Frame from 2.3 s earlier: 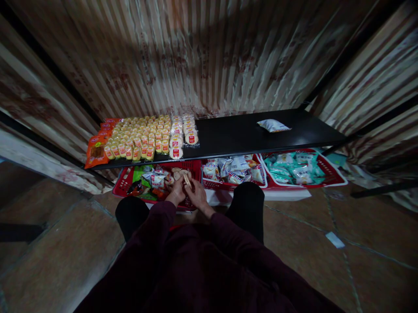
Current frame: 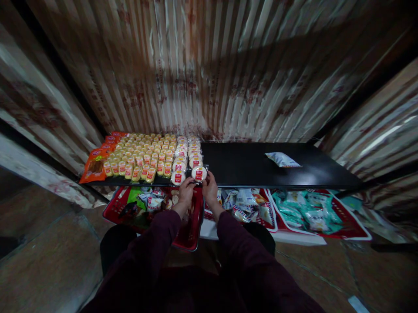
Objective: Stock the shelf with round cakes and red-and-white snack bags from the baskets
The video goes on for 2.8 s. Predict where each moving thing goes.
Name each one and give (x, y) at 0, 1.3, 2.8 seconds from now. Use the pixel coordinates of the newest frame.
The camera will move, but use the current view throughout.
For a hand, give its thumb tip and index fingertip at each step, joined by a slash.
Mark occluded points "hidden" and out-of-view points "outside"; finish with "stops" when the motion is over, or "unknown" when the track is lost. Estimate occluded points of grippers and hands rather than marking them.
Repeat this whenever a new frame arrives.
round white cake with red label: (199, 174) (197, 169) (196, 166)
left hand: (195, 183)/(195, 178) (197, 183)/(199, 172) (197, 178)/(198, 167)
right hand: (205, 180)/(207, 171) (202, 172)/(205, 165) (201, 163)/(204, 159)

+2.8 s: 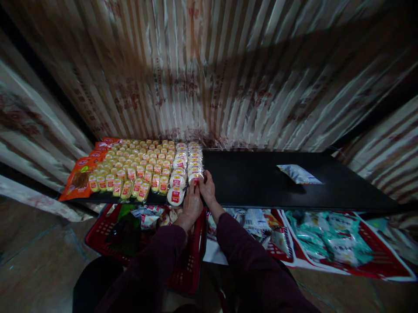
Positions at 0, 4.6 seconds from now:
left hand: (197, 197)/(199, 183) (161, 243)/(168, 238)
right hand: (201, 177)/(205, 171) (172, 243)/(175, 240)

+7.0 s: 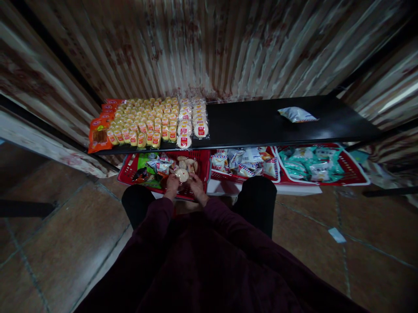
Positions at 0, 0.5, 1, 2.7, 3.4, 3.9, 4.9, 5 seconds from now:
round white cake with red label: (182, 175) (187, 175) (190, 174) (204, 152) (205, 141) (204, 135) stops
left hand: (179, 179)/(180, 176) (182, 175)/(185, 176) (183, 179)/(185, 176) (198, 158)/(198, 155) (197, 149)/(199, 143) (198, 148)/(200, 137) (200, 150)/(204, 141) (198, 151)/(203, 142)

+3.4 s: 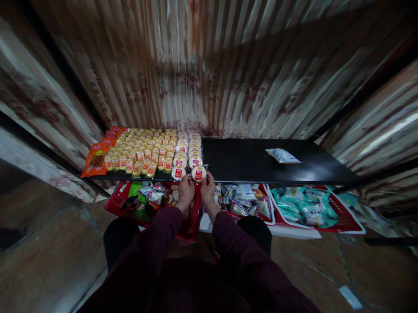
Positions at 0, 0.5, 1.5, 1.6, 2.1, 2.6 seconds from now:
round white cake with red label: (199, 174) (197, 168) (197, 166) stops
left hand: (190, 182)/(192, 176) (191, 180)/(193, 170) (193, 183)/(198, 174) (191, 184)/(196, 175) (183, 177)/(184, 170) (183, 174)/(184, 168)
right hand: (205, 177)/(206, 172) (203, 172)/(203, 166) (197, 175)/(197, 165) (196, 175)/(195, 164) (195, 173)/(195, 164) (194, 172)/(195, 163)

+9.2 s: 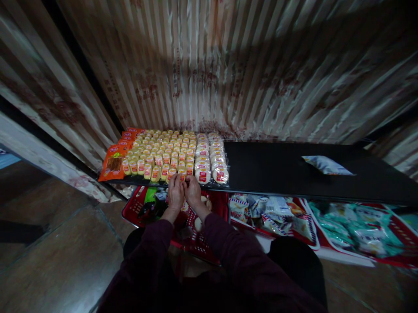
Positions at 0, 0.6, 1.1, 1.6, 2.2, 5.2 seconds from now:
left hand: (180, 183)/(181, 174) (183, 184)/(183, 176) (184, 181)/(181, 174) (185, 182)/(180, 174) (185, 186)/(179, 177) (186, 223)/(182, 218)
right hand: (186, 183)/(184, 180) (187, 184)/(185, 175) (190, 187)/(187, 177) (191, 188)/(187, 179) (190, 191)/(186, 182) unknown

